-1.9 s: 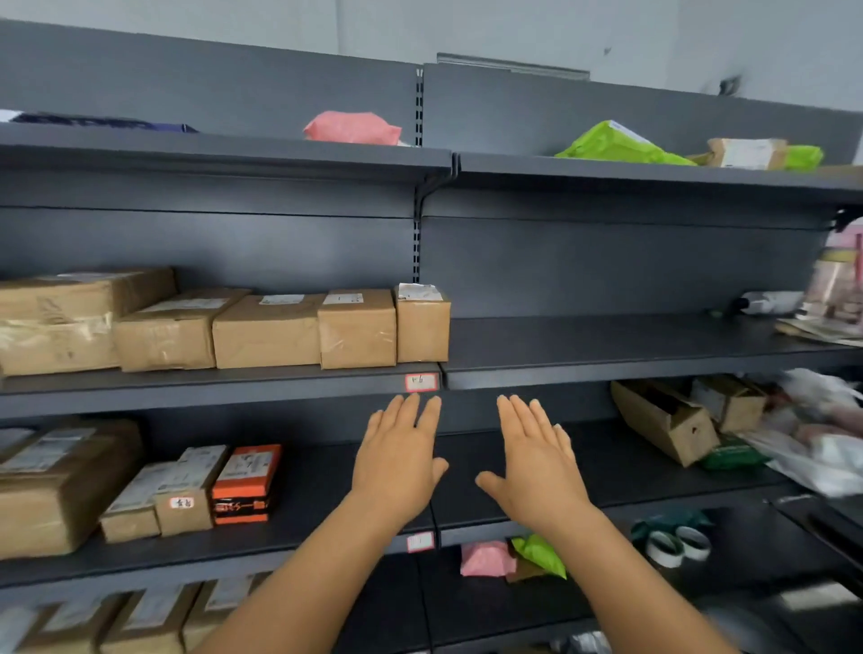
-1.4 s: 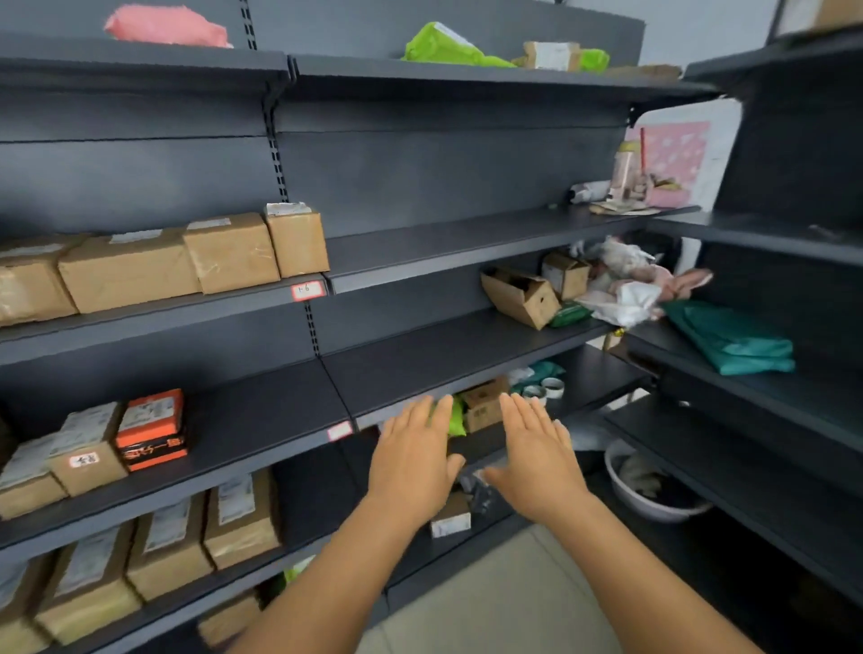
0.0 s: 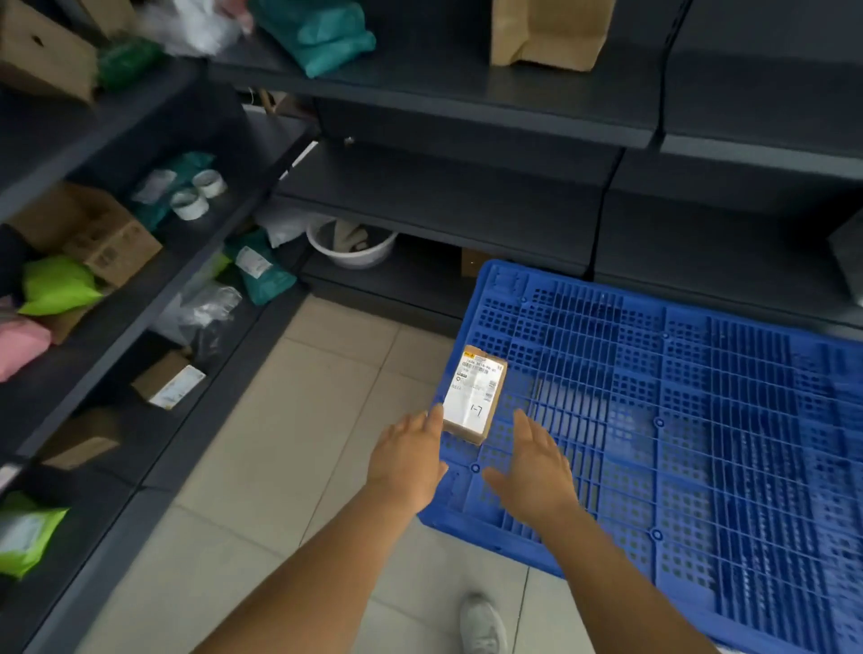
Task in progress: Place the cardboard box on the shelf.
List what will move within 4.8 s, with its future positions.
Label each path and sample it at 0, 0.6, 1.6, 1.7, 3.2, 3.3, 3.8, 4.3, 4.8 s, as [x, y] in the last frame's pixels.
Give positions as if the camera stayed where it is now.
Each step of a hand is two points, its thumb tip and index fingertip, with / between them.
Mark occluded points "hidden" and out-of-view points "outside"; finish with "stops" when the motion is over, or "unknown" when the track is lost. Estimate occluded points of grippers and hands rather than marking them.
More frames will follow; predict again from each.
small flat cardboard box with white label: [475, 394] [476, 389] outside outside outside outside hidden hidden hidden
left hand: [446, 449]/[438, 390] [457, 427]/[445, 391] outside outside outside outside unknown
right hand: [485, 460]/[523, 402] [463, 441]/[487, 391] outside outside outside outside unknown

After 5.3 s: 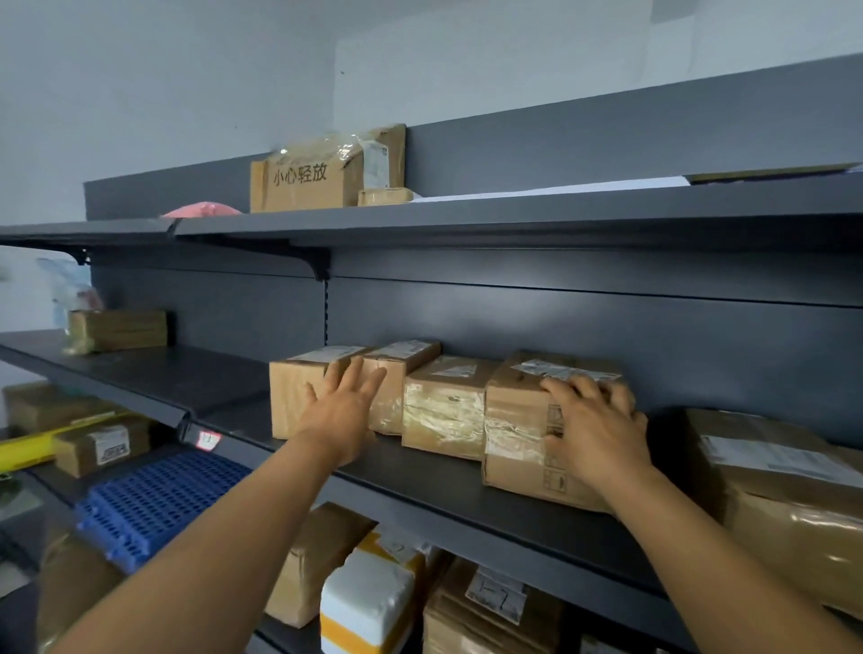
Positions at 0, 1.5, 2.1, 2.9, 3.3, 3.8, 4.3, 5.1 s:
narrow taped cardboard box: [305, 388] [309, 367] [316, 364] [308, 362] stops
narrow taped cardboard box: [396, 383] [396, 383] [384, 382] [353, 373] [339, 365] stops
cardboard box wrapped in yellowish tape: [446, 407] [400, 391] [400, 390] [372, 386] stops
large cardboard box with handling symbols: [546, 432] [483, 414] [483, 414] [483, 414] [488, 412] [465, 408] stops
left hand: [371, 426]/[380, 357] [295, 376]/[319, 338] [323, 374]/[337, 334] [322, 377]/[332, 330] [429, 408]/[443, 343] [425, 394]/[446, 351] [559, 434]/[564, 355] outside
right hand: [541, 427]/[544, 369] [394, 405]/[384, 351] [395, 393]/[384, 352] [357, 392]/[371, 339] [437, 404]/[469, 341] [451, 424]/[480, 360] [555, 446]/[616, 369] outside

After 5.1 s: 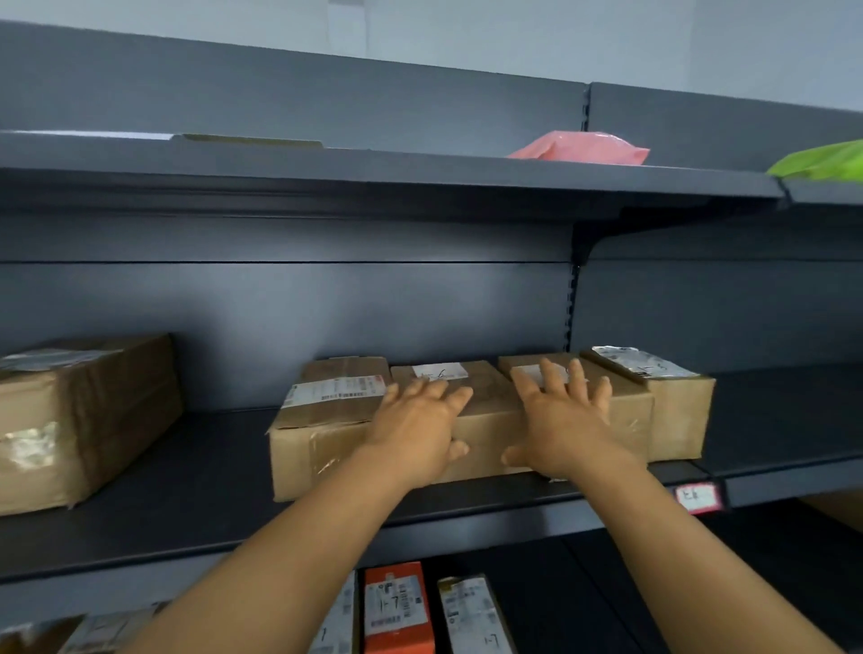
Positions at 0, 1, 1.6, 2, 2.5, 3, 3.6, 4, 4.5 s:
low cardboard box with taped front: [330, 429] [179, 432] [158, 434] [161, 441] stops
wide cardboard box with folded sides: [465, 418] [314, 424] [316, 423] [294, 420] [304, 425] stops
medium plain cardboard box: [593, 411] [427, 410] [420, 408] [413, 404] [423, 404] stops
narrow cardboard box with crinkled label: [667, 402] [667, 402] [667, 402] [667, 402] [640, 399] [527, 396] [489, 393] stops
left hand: [469, 437]/[472, 375] [292, 433]/[320, 390] [251, 438]/[307, 389] [371, 428]/[375, 361] [639, 431]/[634, 352] [524, 392]/[531, 347] [477, 410]/[483, 350] [409, 486]/[397, 406] outside
right hand: [500, 446]/[515, 359] [397, 438]/[378, 364] [397, 416]/[375, 366] [412, 419]/[425, 341] [642, 420]/[680, 350] [560, 412]/[546, 361] [507, 422]/[513, 355] [410, 502]/[429, 399] outside

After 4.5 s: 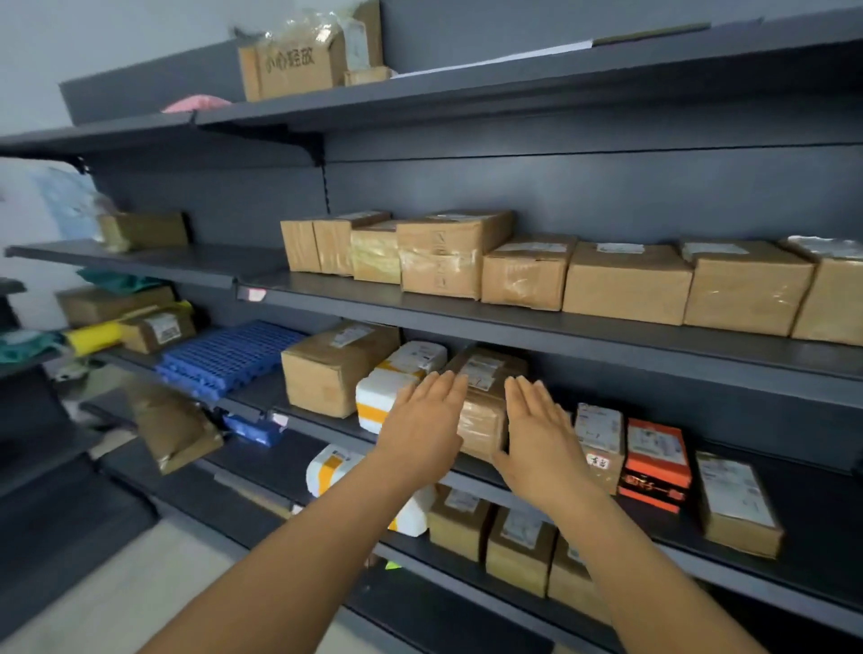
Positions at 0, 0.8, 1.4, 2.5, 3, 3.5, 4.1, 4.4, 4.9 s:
small flat cardboard box with white label: [738, 503] [738, 503] [738, 503] [738, 503] [738, 503] [738, 503] [738, 503] [734, 487] [690, 477]
large plain cardboard box: [334, 367] [334, 367] [334, 367] [313, 363] stops
white foam box with yellow tape: [394, 384] [393, 382] [387, 387] [365, 385] stops
glossy taped cardboard box: [483, 398] [463, 391] [440, 389] [423, 385] stops
small cardboard box with red-edged sticker: [600, 445] [600, 445] [600, 445] [600, 445] [600, 445] [600, 445] [600, 445] [596, 433] [573, 432]
orange and black box: [655, 464] [655, 464] [655, 464] [655, 464] [655, 464] [655, 464] [655, 464] [655, 464] [632, 453]
left hand: [462, 424]/[466, 361] [376, 415]/[386, 374] [381, 395]/[395, 373] [336, 394]/[341, 361] [342, 384]/[344, 358] [380, 402]/[384, 363] [532, 455]/[541, 407] [619, 475]/[636, 428] [588, 458]/[621, 428]
right hand: [492, 441]/[512, 366] [452, 426]/[454, 373] [431, 410]/[426, 371] [407, 407]/[405, 368] [406, 406]/[407, 365] [401, 411]/[422, 366] [551, 468]/[580, 419] [681, 508]/[712, 451] [685, 512]/[686, 459]

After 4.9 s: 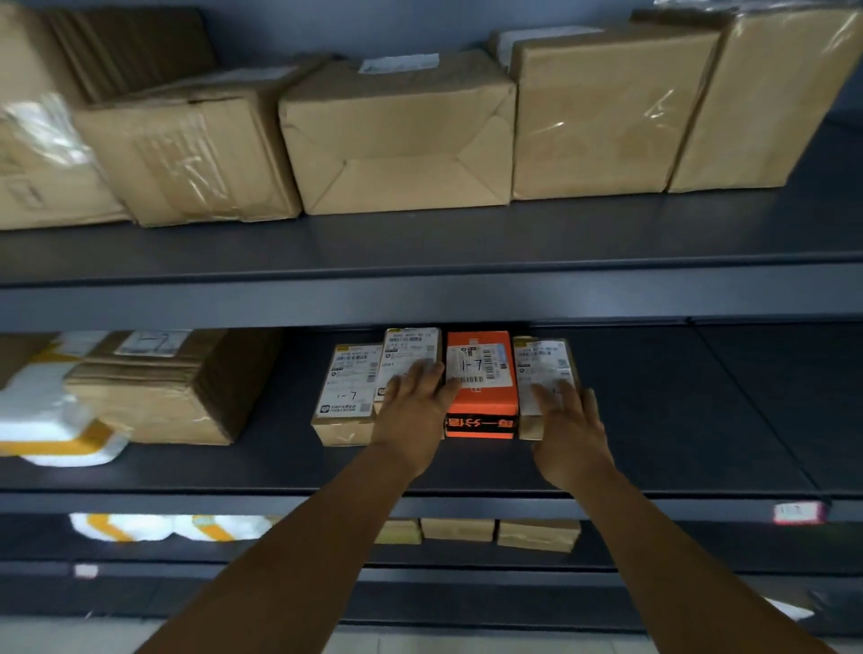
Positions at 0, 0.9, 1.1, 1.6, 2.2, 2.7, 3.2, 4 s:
small flat cardboard box with white label: [546, 384] [460, 377] [460, 380] [476, 392] stops
small low cardboard box with white label: [348, 394] [268, 394] [268, 394] [273, 403] stops
small cardboard box with red-edged sticker: [407, 373] [329, 369] [328, 369] [334, 387] stops
orange and black box: [480, 383] [398, 382] [396, 383] [405, 386] stops
rounded white foam box with yellow tape: [220, 527] [220, 527] [220, 527] [220, 527] [220, 527] [216, 501] [200, 494] [200, 495]
brown parcel box marked 1-8: [263, 524] [263, 524] [263, 524] [263, 524] [263, 524] [296, 491] [276, 482] [278, 483]
left hand: [424, 419]/[460, 363] [351, 421]/[367, 362] [348, 425]/[365, 363] [259, 501]/[263, 426] [189, 584]/[188, 523] [222, 521]/[223, 479] [213, 505]/[210, 467] [337, 538]/[331, 493]
right hand: [545, 443]/[539, 375] [440, 443]/[452, 370] [430, 446]/[447, 376] [289, 520]/[318, 437] [239, 599]/[258, 525] [296, 522]/[289, 477] [281, 501]/[267, 464] [361, 542]/[363, 496]

